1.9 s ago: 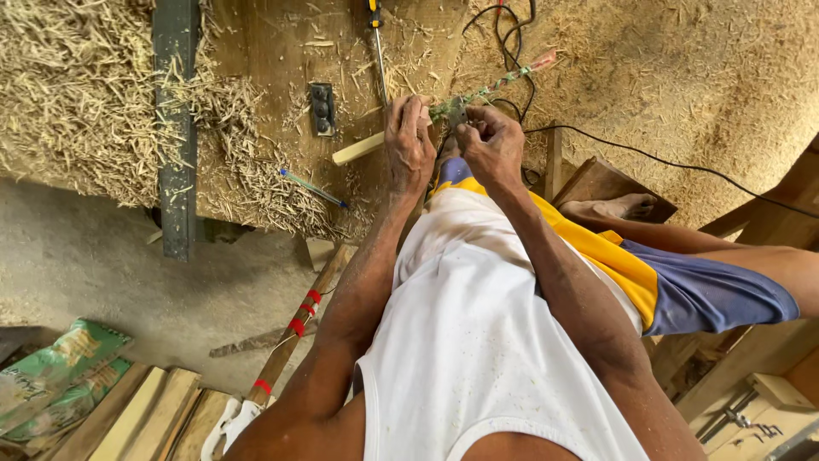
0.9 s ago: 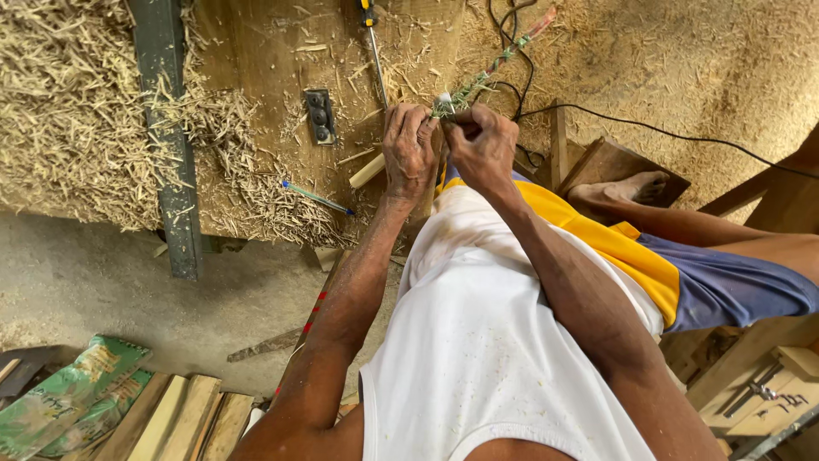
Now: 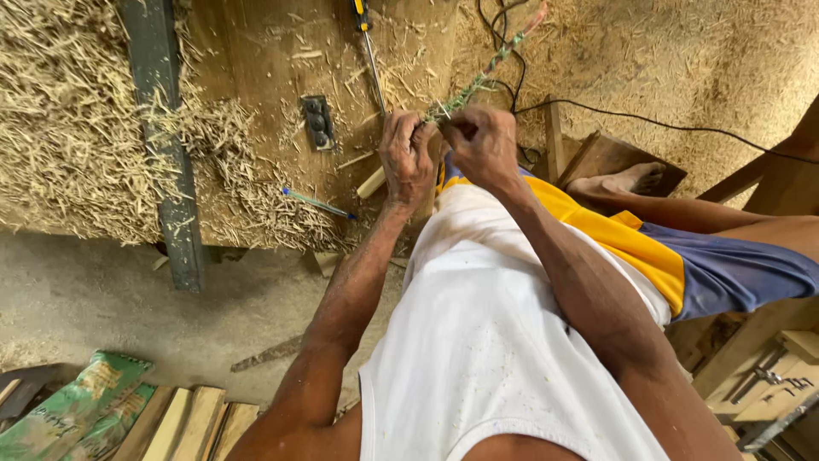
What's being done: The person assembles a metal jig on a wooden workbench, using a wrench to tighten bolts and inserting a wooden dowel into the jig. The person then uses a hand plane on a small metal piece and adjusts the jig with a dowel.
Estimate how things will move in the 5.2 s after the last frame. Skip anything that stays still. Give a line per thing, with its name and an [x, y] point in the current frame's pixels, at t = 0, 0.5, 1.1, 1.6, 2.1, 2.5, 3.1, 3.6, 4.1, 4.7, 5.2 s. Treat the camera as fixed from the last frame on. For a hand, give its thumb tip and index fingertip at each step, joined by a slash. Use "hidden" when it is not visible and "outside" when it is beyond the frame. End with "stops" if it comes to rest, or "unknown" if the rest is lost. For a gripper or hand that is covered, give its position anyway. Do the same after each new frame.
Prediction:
metal file with wooden handle: [445, 110] [447, 103] [492, 111] [539, 126] [523, 181] [551, 166] [559, 167] [532, 186] [502, 185] [538, 134] [562, 121]
green twine: [466, 92] [458, 85] [489, 91] [542, 82] [528, 150] [551, 132] [555, 131] [533, 143] [494, 145] [536, 82] [565, 55]
pink wrapping strip: [535, 19] [500, 4] hidden hidden [450, 4] outside outside outside outside outside outside
small flat metal blade piece: [444, 115] [460, 128] [515, 121] [567, 136] [555, 196] [573, 183] [573, 193] [566, 203] [537, 207] [553, 166] [585, 162]
left hand: [430, 117]/[423, 117] [421, 108]/[420, 112] [453, 97]/[457, 103] [533, 93]/[536, 101] [551, 124]/[560, 124] outside [515, 150]/[520, 162] [540, 134]/[541, 138] [483, 95]/[519, 112] [519, 117]/[524, 115] [549, 66]/[564, 62]
right hand: [442, 122]/[447, 119] [454, 131]/[453, 122] [496, 126]/[484, 119] [551, 141]/[528, 154] [531, 205]/[536, 206] [535, 181]/[547, 176] [551, 188]/[545, 184] [551, 198]/[526, 219] [508, 207]/[510, 217] [519, 155]/[550, 147] [565, 146]/[545, 162]

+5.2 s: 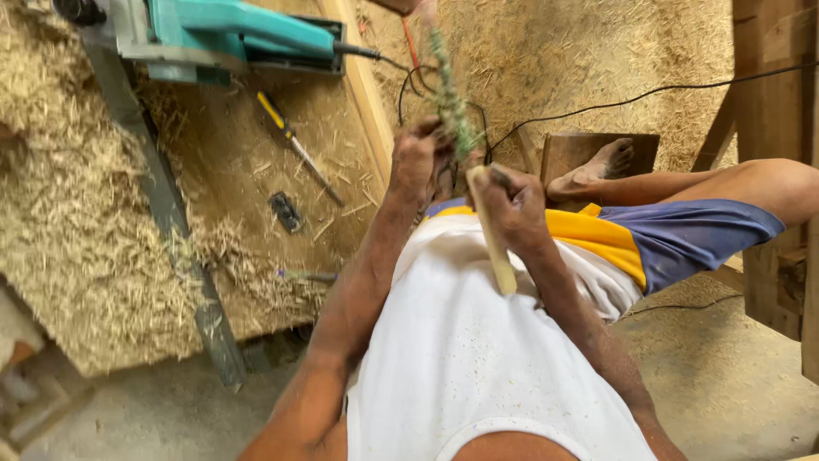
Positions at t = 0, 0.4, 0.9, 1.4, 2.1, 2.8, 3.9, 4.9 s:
metal file with wooden handle: [471, 160] [482, 146] [461, 143] [462, 158] [477, 209] [495, 176] [457, 163] [445, 173]
green twine: [453, 115] [467, 107] [444, 97] [453, 113] [448, 185] [485, 146] [463, 134] [433, 137]
pink wrapping strip: [429, 15] [441, 7] [422, 7] [461, 155] [470, 202] [494, 169] [482, 46] [418, 43]
small flat metal blade piece: [504, 182] [516, 157] [488, 169] [496, 172] [505, 222] [521, 197] [476, 197] [476, 203]
left hand: [450, 125]/[462, 118] [440, 98]/[457, 92] [448, 91]/[453, 95] [427, 74]/[443, 72] [404, 198]/[422, 199] [408, 192]/[410, 186] [441, 157]/[446, 147] [420, 137]/[426, 132]
right hand: [480, 177]/[475, 193] [499, 158]/[478, 174] [462, 159]/[463, 176] [475, 172]/[460, 189] [482, 224]/[487, 225] [486, 195]/[489, 199] [458, 196]/[451, 197] [448, 204]/[447, 206]

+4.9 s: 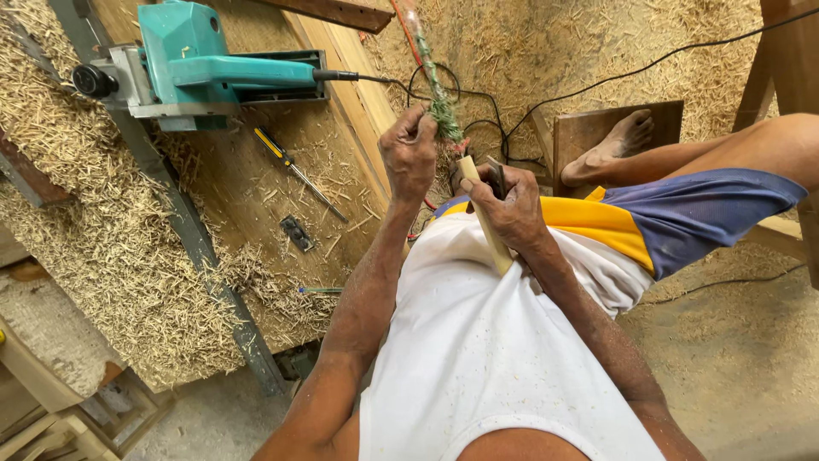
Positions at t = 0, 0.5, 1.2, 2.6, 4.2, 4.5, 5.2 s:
metal file with wooden handle: [459, 150] [462, 149] [468, 148] [476, 187] [590, 150] [591, 151] [575, 152]
green twine: [443, 115] [452, 118] [448, 119] [447, 163] [478, 80] [562, 124] [549, 136]
pink wrapping strip: [413, 20] [427, 25] [432, 19] [363, 148] [501, 88] [516, 59] [507, 77]
small flat metal blade piece: [495, 177] [490, 177] [493, 168] [517, 199] [640, 171] [650, 173] [618, 172]
left hand: [430, 118]/[436, 112] [459, 138]/[453, 130] [387, 105]/[385, 86] [376, 150]/[381, 161] outside unknown
right hand: [465, 182]/[466, 185] [461, 182]/[466, 185] [466, 176]/[482, 178] [498, 196]/[514, 186] [599, 170]/[630, 165] [597, 174]/[620, 168] [578, 178]/[609, 179]

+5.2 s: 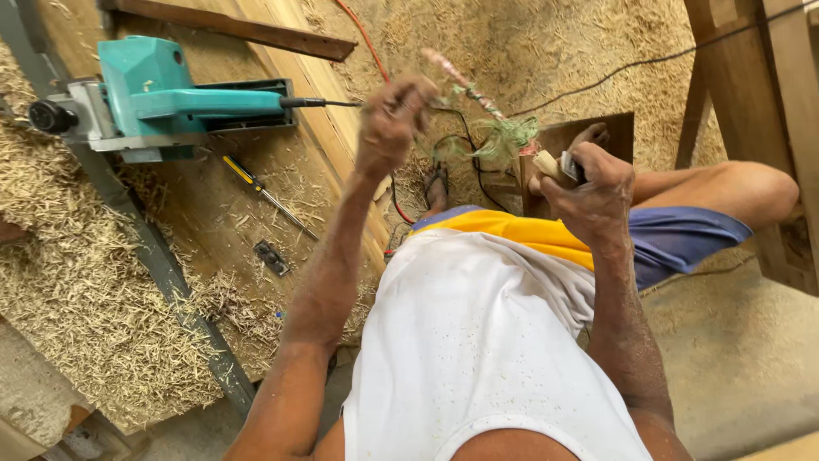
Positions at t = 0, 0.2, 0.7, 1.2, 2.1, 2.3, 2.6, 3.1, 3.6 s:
metal file with wooden handle: [530, 150] [520, 166] [538, 152] [536, 150] [512, 153] [507, 149] [492, 139] [498, 149] [555, 101]
green twine: [504, 136] [498, 148] [513, 130] [507, 129] [493, 136] [486, 130] [473, 123] [456, 135] [523, 97]
pink wrapping strip: [461, 81] [439, 102] [474, 84] [488, 80] [480, 72] [480, 62] [465, 54] [446, 109] [518, 27]
small flat metal blade piece: [571, 166] [572, 179] [587, 174] [581, 166] [553, 178] [541, 178] [525, 167] [536, 165] [586, 136]
left hand: [424, 86]/[435, 95] [392, 55]/[396, 71] [376, 97]/[379, 95] [399, 135]/[403, 138] [493, 154]/[497, 130] [478, 133]/[488, 129] [464, 114]/[471, 97] [440, 126]/[450, 125] [430, 126]/[435, 128]
right hand: [535, 174]/[563, 173] [537, 182]/[558, 176] [547, 185]/[564, 176] [542, 174]/[567, 177] [510, 192]/[519, 186] [505, 187]/[513, 187] [502, 174]/[506, 185] [511, 179]/[524, 157] [555, 160]/[558, 138]

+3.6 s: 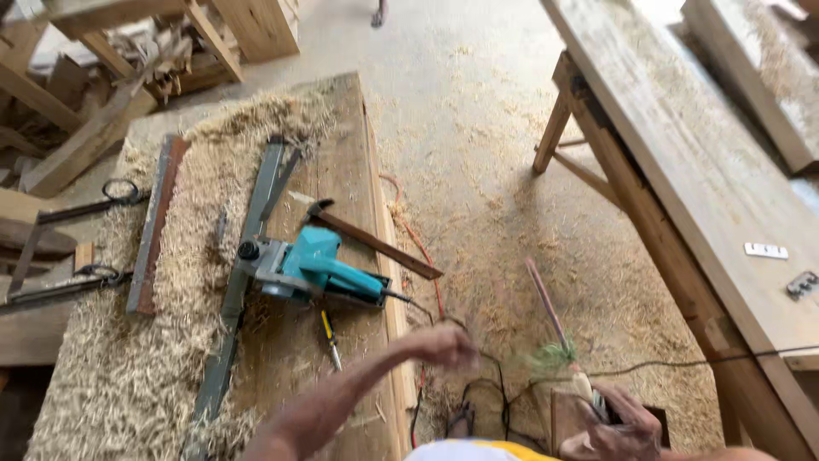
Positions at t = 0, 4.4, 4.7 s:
metal file with wooden handle: [573, 366] hidden [744, 361]
pink wrapping strip: [548, 307] hidden [648, 308]
small flat metal blade piece: [600, 405] hidden [767, 393]
right hand: [573, 418]/[575, 398] outside [751, 372]/[732, 354]

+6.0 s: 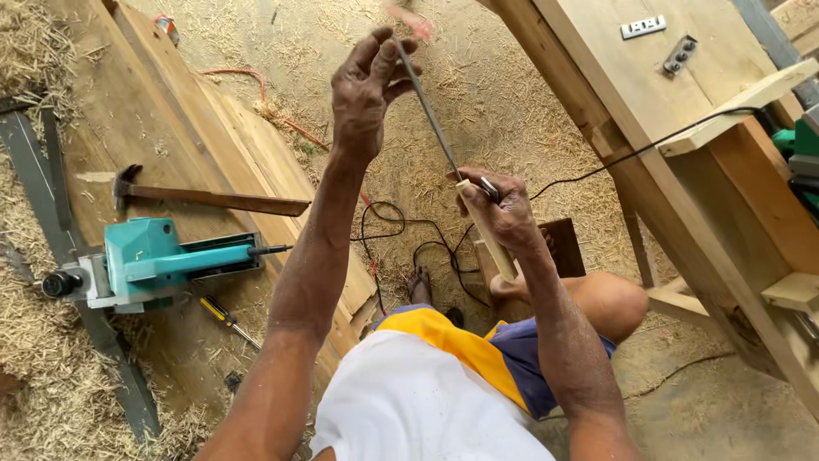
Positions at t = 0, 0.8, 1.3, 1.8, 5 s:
metal file with wooden handle: [458, 177] [427, 184] [380, 194] [347, 273] hidden
pink wrapping strip: [412, 22] [412, 158] [412, 158] hidden hidden
small flat metal blade piece: [489, 188] [446, 201] [388, 210] [326, 265] hidden
left hand: [382, 47]/[394, 30] [357, 68]/[362, 53] [390, 201]/[390, 182] [307, 273]/[303, 264] outside/[175, 456]
right hand: [463, 188]/[452, 177] [428, 210]/[422, 193] [391, 225]/[387, 201] [339, 268]/[322, 254] unknown

